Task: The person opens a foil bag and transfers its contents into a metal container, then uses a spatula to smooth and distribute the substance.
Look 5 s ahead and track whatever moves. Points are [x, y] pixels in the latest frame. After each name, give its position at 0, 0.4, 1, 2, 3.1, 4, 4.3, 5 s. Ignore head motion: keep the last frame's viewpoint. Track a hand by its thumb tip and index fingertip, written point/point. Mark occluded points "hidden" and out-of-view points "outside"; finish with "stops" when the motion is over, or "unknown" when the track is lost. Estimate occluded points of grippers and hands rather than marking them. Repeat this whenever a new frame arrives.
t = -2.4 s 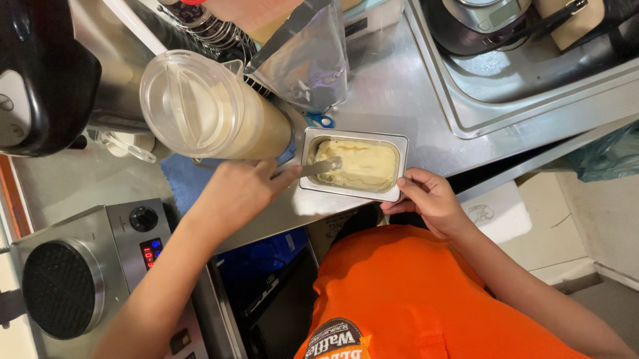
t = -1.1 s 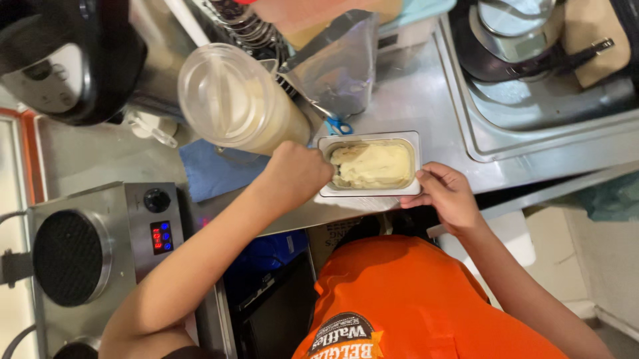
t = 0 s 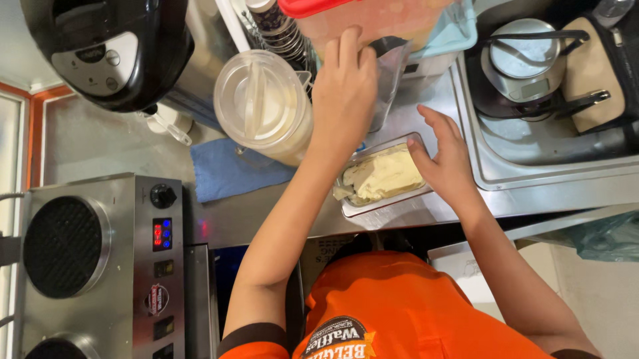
rectangular metal container: [383, 175] [391, 178] [368, 178] stops
silver foil bag: [382, 85] [390, 93] [415, 93] [501, 90] [491, 253] [435, 142] [466, 135] [479, 143]
left hand: [367, 74]/[366, 56] [396, 68]/[391, 70] [438, 110]/[446, 51] [437, 163]/[456, 120] [436, 237]/[444, 173] [430, 216]/[424, 179] [488, 207]/[480, 192] [437, 246]/[414, 180]
right hand: [411, 142]/[421, 108] [425, 152]/[436, 126] [435, 121]/[445, 101] [441, 120]/[498, 73] [466, 215]/[454, 173] [462, 227]/[480, 139] [501, 216]/[458, 184] [460, 154]/[521, 112]

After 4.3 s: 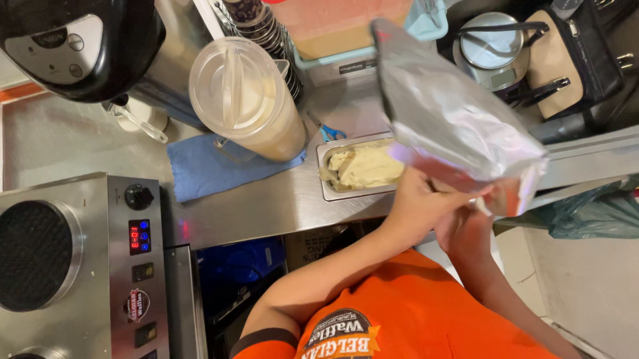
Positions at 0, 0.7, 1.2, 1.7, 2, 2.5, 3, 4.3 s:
silver foil bag: [454, 125] [466, 131] [441, 124] [413, 113] [408, 121] [402, 106] [388, 112] [389, 112]
left hand: [481, 192]/[472, 178] [435, 231]/[411, 166] [430, 180]/[390, 91] [425, 174]/[368, 82] [412, 167]/[370, 86] [393, 148]/[371, 82] [388, 153]/[359, 91] [389, 154]/[361, 91]
right hand: [494, 200]/[450, 172] [453, 140]/[513, 95] [423, 137]/[472, 77] [405, 169]/[493, 51] [401, 189]/[400, 97] [394, 151]/[417, 85] [385, 157]/[397, 102] [399, 155]/[403, 93]

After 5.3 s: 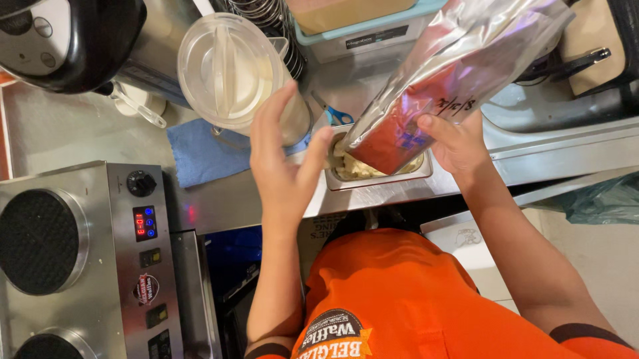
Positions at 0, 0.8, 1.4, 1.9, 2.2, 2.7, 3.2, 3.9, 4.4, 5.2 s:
metal spatula: hidden [321, 159] [313, 163] [313, 166] [295, 173] [296, 180] [314, 168] [341, 167] [355, 156] [358, 152]
silver foil bag: [454, 80] [426, 87] [431, 85] [446, 81] [443, 81] [444, 74] [479, 57] [389, 64] [452, 36] [444, 45]
left hand: [332, 133]/[296, 92] [332, 155]/[331, 150] [322, 155]/[322, 151] [311, 159]/[312, 155] [285, 167]/[287, 163] [275, 177]/[283, 173] [278, 180]/[265, 174] [315, 184]/[319, 167] [335, 181]/[335, 162] [321, 173]/[353, 149]
right hand: [424, 120]/[427, 81] [403, 119]/[413, 94] [405, 121]/[416, 96] [422, 114]/[429, 94] [418, 119]/[423, 99] [429, 99]/[439, 79] [483, 61]/[470, 51] [440, 68]/[407, 86] [488, 58]/[458, 102] [388, 177]/[396, 122]

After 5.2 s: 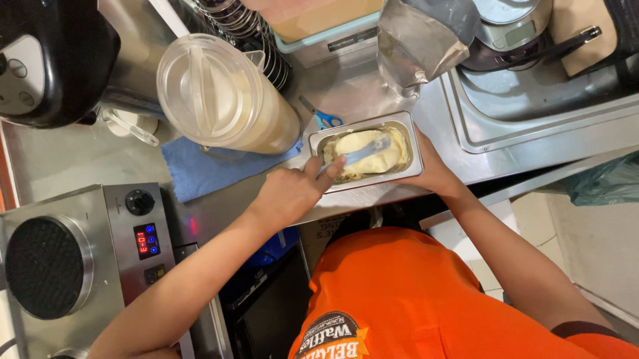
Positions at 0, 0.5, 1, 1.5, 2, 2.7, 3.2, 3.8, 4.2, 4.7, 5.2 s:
rectangular metal container: [365, 153] [363, 154] [359, 167] [356, 167] [358, 167] [361, 164] [378, 156] [375, 161] [380, 167] [381, 158] [378, 158]
metal spatula: [349, 159] [310, 172] [328, 174] [362, 185] [373, 204] [376, 179] [368, 161] [365, 162] [363, 191] [363, 187] [363, 180]
left hand: [313, 183]/[343, 157] [271, 200]/[300, 168] [325, 218]/[324, 191] [359, 237]/[352, 202] [358, 248]/[358, 214] [358, 214]/[364, 185] [333, 183]/[356, 166] [332, 190]/[355, 167] [334, 225]/[354, 194] [331, 219]/[355, 197] [335, 212]/[354, 190]
right hand: [383, 181]/[388, 123] [378, 183]/[388, 128] [361, 210]/[380, 166] [358, 206]/[364, 187] [353, 211]/[364, 188] [374, 194]/[390, 144] [399, 171]/[396, 113] [400, 165]/[406, 136] [408, 145]/[405, 125] [405, 128]/[396, 113] [408, 164]/[400, 150]

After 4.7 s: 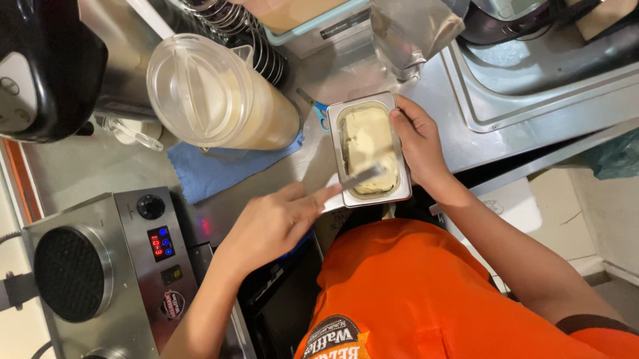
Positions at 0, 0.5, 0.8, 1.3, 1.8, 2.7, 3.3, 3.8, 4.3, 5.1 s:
rectangular metal container: [368, 150] [364, 151] [361, 152] [363, 148] [362, 148] [363, 150] [352, 154] [344, 157] stops
metal spatula: [349, 182] [353, 174] [358, 194] [345, 170] [362, 167] [298, 159] [312, 162] [332, 166] [342, 197] [324, 183]
left hand: [319, 217]/[342, 193] [327, 209]/[344, 184] [331, 225]/[349, 196] [309, 195]/[329, 177] [332, 184]/[358, 167] [248, 188]/[285, 161] [298, 205]/[301, 177] [332, 218]/[325, 183] [332, 240]/[335, 209] [315, 233]/[315, 204]
right hand: [393, 116]/[383, 101] [398, 153]/[390, 139] [396, 149]/[387, 137] [395, 127]/[381, 119] [383, 118]/[370, 116] [379, 123]/[368, 120] [392, 199]/[393, 185] [347, 206]/[372, 144] [351, 202]/[371, 158] [347, 201]/[363, 158]

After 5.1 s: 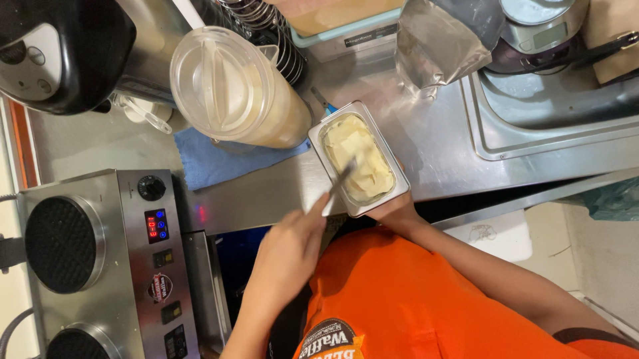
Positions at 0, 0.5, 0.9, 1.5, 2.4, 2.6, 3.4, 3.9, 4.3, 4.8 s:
metal spatula: [337, 182] [373, 186] [355, 185] [351, 183] [328, 162] [324, 165] [306, 179] stops
silver foil bag: [446, 42] [446, 42] [446, 42] [446, 42] [446, 42] [446, 42] [503, 80] [527, 100] [487, 52] [453, 62]
left hand: [322, 231]/[326, 203] [356, 227]/[360, 195] [327, 207]/[351, 182] [314, 203]/[346, 182] [327, 192]/[318, 181] [354, 183]/[360, 156] [463, 126]/[447, 51] [467, 154]/[459, 142] [482, 182]/[456, 119] [468, 195]/[440, 147]
right hand: [353, 204]/[375, 163] [360, 199]/[374, 155] [385, 198]/[390, 133] [381, 184]/[387, 135] [440, 157]/[441, 120] [462, 112]/[499, 71] [488, 112]/[496, 95] [615, 123]/[567, 86] [529, 172]/[470, 119] [515, 186]/[468, 168]

